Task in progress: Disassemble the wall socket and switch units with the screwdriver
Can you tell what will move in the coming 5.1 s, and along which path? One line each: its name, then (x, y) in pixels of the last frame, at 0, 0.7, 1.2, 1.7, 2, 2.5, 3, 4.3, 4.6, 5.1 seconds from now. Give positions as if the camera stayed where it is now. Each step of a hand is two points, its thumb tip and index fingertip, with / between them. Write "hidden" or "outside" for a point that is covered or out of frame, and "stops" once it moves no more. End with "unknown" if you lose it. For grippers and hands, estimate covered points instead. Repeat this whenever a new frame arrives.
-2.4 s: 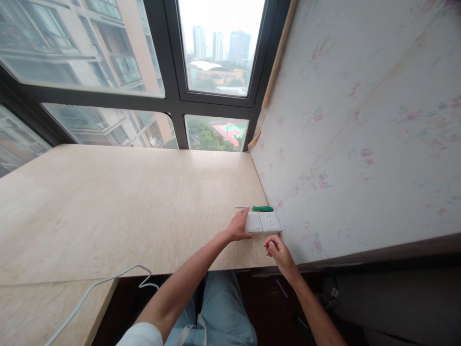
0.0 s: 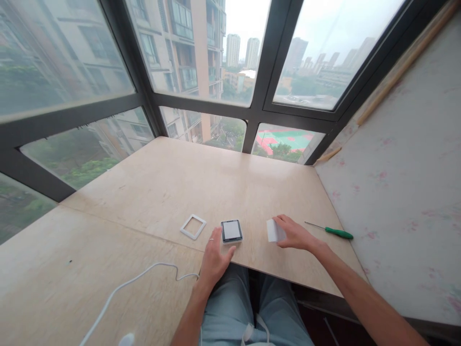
white wall switch unit: (232, 232) (230, 232) (220, 230) stops
white wall socket unit: (275, 231) (243, 222) (241, 229) (244, 236) (249, 243) (250, 245) (248, 241) (251, 241) (245, 239) (218, 253)
white square cover frame: hidden hidden hidden hidden hidden (252, 243) (251, 239) (257, 241) (257, 230) (229, 206)
left hand: (229, 246)/(219, 228) (228, 247)/(219, 222) (217, 242)/(211, 222) (252, 255)/(230, 235) (262, 255)/(240, 232) (264, 258)/(245, 234) (261, 254)/(244, 231) (263, 250)/(249, 228) (255, 245)/(240, 227) (211, 253)/(220, 242)
right hand: (280, 242)/(273, 224) (246, 235)/(241, 218) (244, 239)/(235, 216) (250, 244)/(237, 222) (258, 252)/(241, 236) (263, 254)/(249, 234) (259, 249)/(248, 232) (263, 255)/(253, 226) (261, 245)/(255, 218) (227, 216)/(228, 201)

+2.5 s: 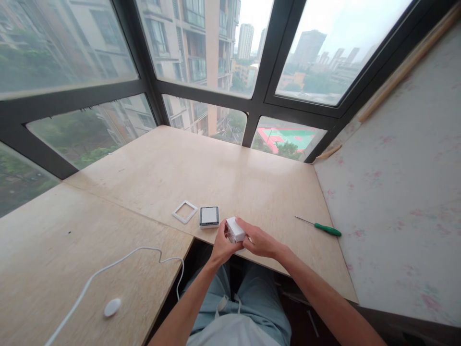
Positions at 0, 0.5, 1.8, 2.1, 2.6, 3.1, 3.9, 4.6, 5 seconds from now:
white wall socket unit: (236, 232) (234, 227) (240, 225) (233, 222) (195, 232) (176, 239) (233, 238) (260, 227) (257, 225)
white square cover frame: (238, 231) (238, 226) (243, 227) (244, 218) (220, 195) (208, 191) (212, 189) stops
green-handled screwdriver: (318, 226) (318, 226) (318, 226) (318, 226) (318, 226) (318, 226) (318, 226) (318, 228) (303, 221)
left hand: (245, 243)/(231, 220) (244, 240)/(232, 218) (246, 236)/(236, 215) (238, 230)/(228, 214) (194, 233)/(206, 225) (179, 240)/(187, 227) (232, 242)/(227, 230) (254, 228)/(248, 223) (254, 228)/(246, 221)
right hand: (245, 240)/(235, 220) (243, 235)/(235, 219) (246, 240)/(241, 214) (244, 231)/(244, 207) (217, 203)/(220, 190) (210, 197)/(209, 187) (286, 216)/(284, 209) (333, 239)/(327, 235) (311, 226)/(312, 223)

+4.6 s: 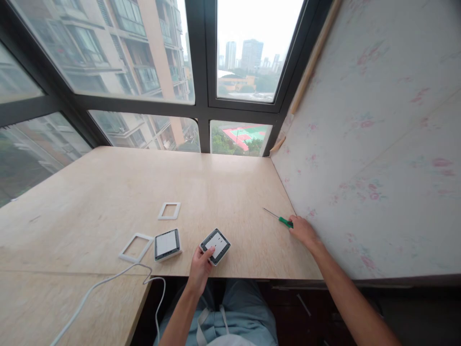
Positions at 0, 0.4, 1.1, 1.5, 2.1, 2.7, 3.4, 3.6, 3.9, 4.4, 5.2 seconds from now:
white wall socket unit: (215, 247) (218, 244) (214, 230) (216, 230) (216, 231) (216, 232) (216, 231) (217, 231) (218, 231) (216, 232) (213, 235)
green-handled screwdriver: (282, 220) (266, 219) (237, 223) (237, 225) (234, 223) (238, 227) (234, 224) (238, 223) (241, 223) (239, 224) (235, 230)
left hand: (214, 246)/(211, 241) (215, 246)/(210, 238) (211, 230)/(202, 226) (212, 230)/(204, 227) (212, 230)/(204, 227) (211, 232)/(204, 228) (214, 231)/(206, 227) (215, 231)/(207, 227) (215, 231)/(207, 227) (213, 232)/(205, 229) (211, 235)/(203, 232)
right hand: (295, 228)/(290, 225) (272, 223)/(274, 218) (243, 223)/(248, 211) (240, 227)/(246, 215) (233, 221)/(243, 216) (240, 225)/(242, 218) (240, 222)/(234, 211) (237, 214)/(243, 208) (242, 213)/(246, 209) (238, 212)/(246, 207) (242, 229)/(238, 213)

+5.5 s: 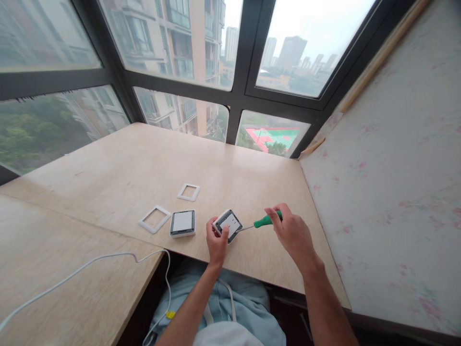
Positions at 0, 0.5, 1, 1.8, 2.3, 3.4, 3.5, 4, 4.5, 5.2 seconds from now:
white wall socket unit: (228, 226) (224, 224) (223, 223) (221, 221) (221, 221) (221, 221) (221, 221) (221, 221) (219, 221) (217, 220)
green-handled screwdriver: (259, 223) (255, 221) (254, 222) (248, 217) (249, 215) (250, 215) (248, 214) (251, 217) stops
left hand: (226, 225)/(217, 220) (223, 224)/(212, 219) (221, 223)/(211, 219) (219, 221)/(210, 219) (219, 221)/(210, 219) (218, 221)/(208, 219) (218, 222)/(208, 219) (218, 222)/(208, 219) stops
right hand: (267, 211)/(272, 211) (263, 209)/(270, 214) (260, 209)/(264, 207) (256, 218)/(252, 206) (256, 207)/(257, 202) (254, 203)/(260, 203) (256, 210)/(256, 199) (258, 217)/(257, 198) (258, 218)/(258, 199) (253, 221)/(259, 198)

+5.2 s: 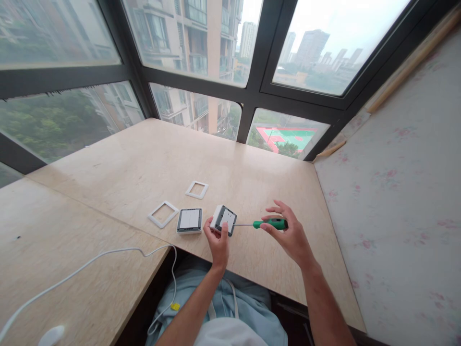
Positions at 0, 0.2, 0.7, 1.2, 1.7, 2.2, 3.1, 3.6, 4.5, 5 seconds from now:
white wall socket unit: (224, 220) (223, 220) (225, 221) (233, 225) (235, 230) stops
green-handled screwdriver: (259, 224) (264, 221) (265, 218) (262, 223) (256, 220) (253, 218) (237, 212) (242, 212) (241, 211) (234, 212)
left hand: (223, 223)/(211, 219) (221, 223)/(210, 219) (224, 223)/(211, 218) (228, 221)/(222, 217) (230, 228)/(223, 220) (238, 244)/(217, 221) (235, 248)/(222, 224) stops
right hand: (263, 226)/(271, 202) (274, 215)/(287, 203) (270, 220)/(279, 222) (271, 226)/(284, 219) (263, 217)/(271, 208) (259, 214)/(266, 203) (236, 204)/(239, 199) (245, 200)/(246, 196) (238, 196)/(251, 199) (244, 209)/(228, 204)

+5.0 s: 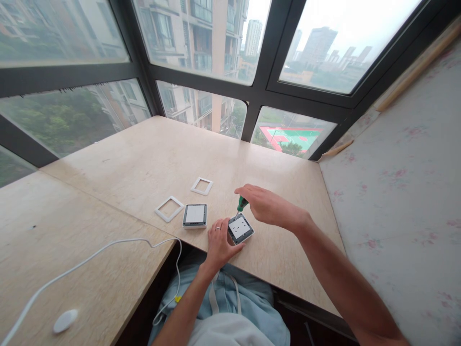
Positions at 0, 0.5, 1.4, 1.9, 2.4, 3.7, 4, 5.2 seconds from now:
right hand: (252, 203)/(236, 198) (240, 196)/(245, 196) (242, 207)/(241, 192) (240, 207)/(240, 190) (240, 207)/(243, 195) (237, 198)/(250, 198) (244, 208)/(238, 198) (246, 212)/(235, 196)

